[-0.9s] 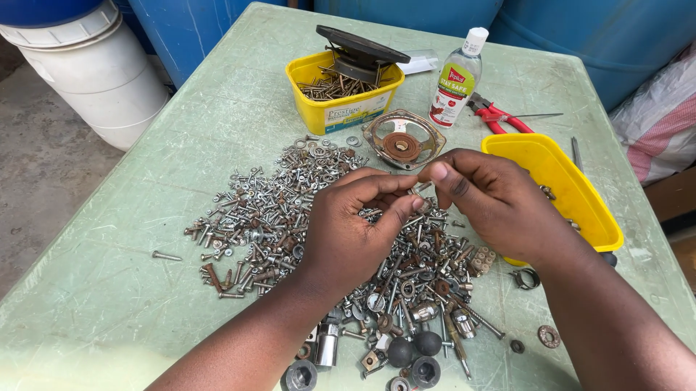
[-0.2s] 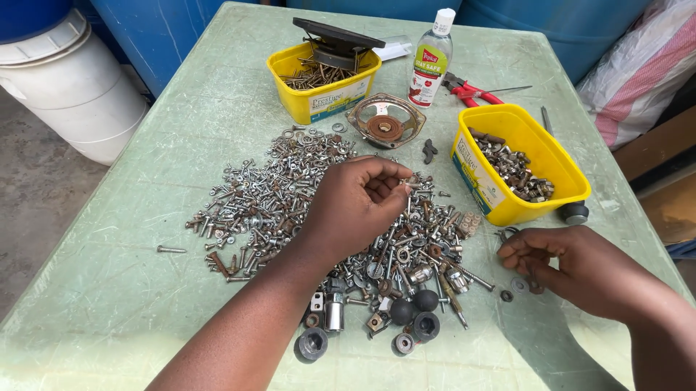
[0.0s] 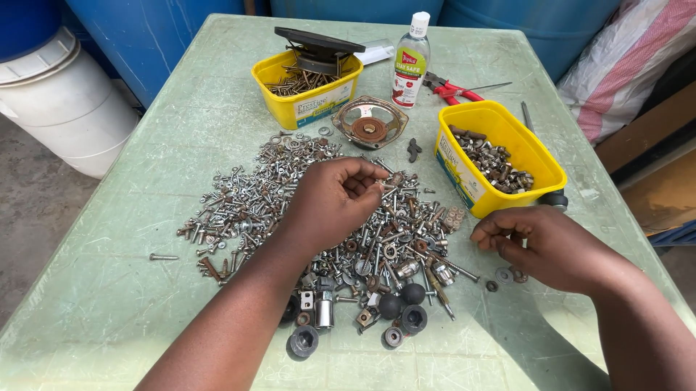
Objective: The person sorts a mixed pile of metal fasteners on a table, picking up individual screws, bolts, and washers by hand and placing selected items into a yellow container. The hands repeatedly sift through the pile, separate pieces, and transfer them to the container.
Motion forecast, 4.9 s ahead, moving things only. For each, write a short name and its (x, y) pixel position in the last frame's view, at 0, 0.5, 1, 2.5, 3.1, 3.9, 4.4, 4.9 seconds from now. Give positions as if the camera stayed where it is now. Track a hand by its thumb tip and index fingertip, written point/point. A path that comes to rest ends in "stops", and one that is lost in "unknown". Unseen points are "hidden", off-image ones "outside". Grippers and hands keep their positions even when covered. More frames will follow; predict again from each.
short round-headed bolt: (383, 182) (345, 213) (352, 206) (370, 202) (372, 205) (371, 203) (372, 211) (374, 198)
left hand: (378, 189)/(387, 177) (339, 224)/(346, 217) (353, 213)/(359, 200) (369, 211)/(370, 197) (370, 214)/(371, 201) (366, 211)/(367, 197) (369, 217)/(372, 210) (369, 203)/(368, 196)
right hand: (500, 246)/(476, 248) (484, 253)/(480, 257) (437, 216)/(410, 212) (382, 208)/(373, 192) (393, 192)/(381, 219) (390, 199)/(387, 225) (380, 213)/(379, 217) (388, 199)/(384, 199)

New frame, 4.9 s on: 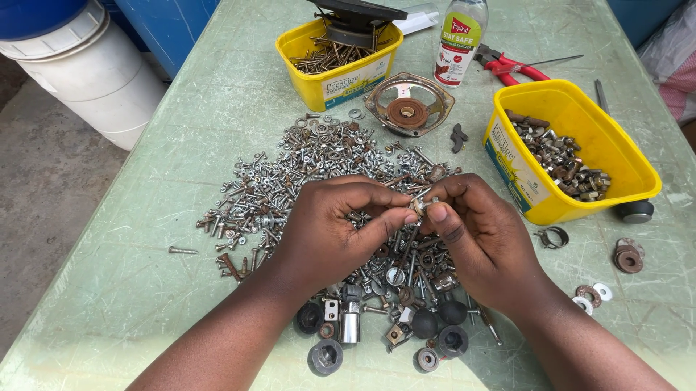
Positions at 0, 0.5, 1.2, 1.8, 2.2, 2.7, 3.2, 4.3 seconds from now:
short round-headed bolt: (418, 206) (416, 207) (420, 213) (420, 209) (416, 209) (416, 209) (358, 149) (251, 90)
small silver nut: (433, 202) (430, 207) (433, 209) (436, 210) (431, 210) (427, 208) (508, 174) hidden
left hand: (411, 213)/(409, 204) (407, 211)/(409, 201) (421, 226)/(423, 203) (417, 219)/(423, 202) (413, 221)/(421, 199) (414, 220)/(421, 201) (361, 165)/(364, 141) (240, 93)/(254, 66)
right hand: (435, 209)/(428, 206) (428, 215)/(421, 205) (439, 207)/(433, 231) (430, 224)/(433, 204) (443, 197)/(434, 224) (438, 202)/(429, 222) (522, 171)/(507, 147) (448, 212)/(444, 215)

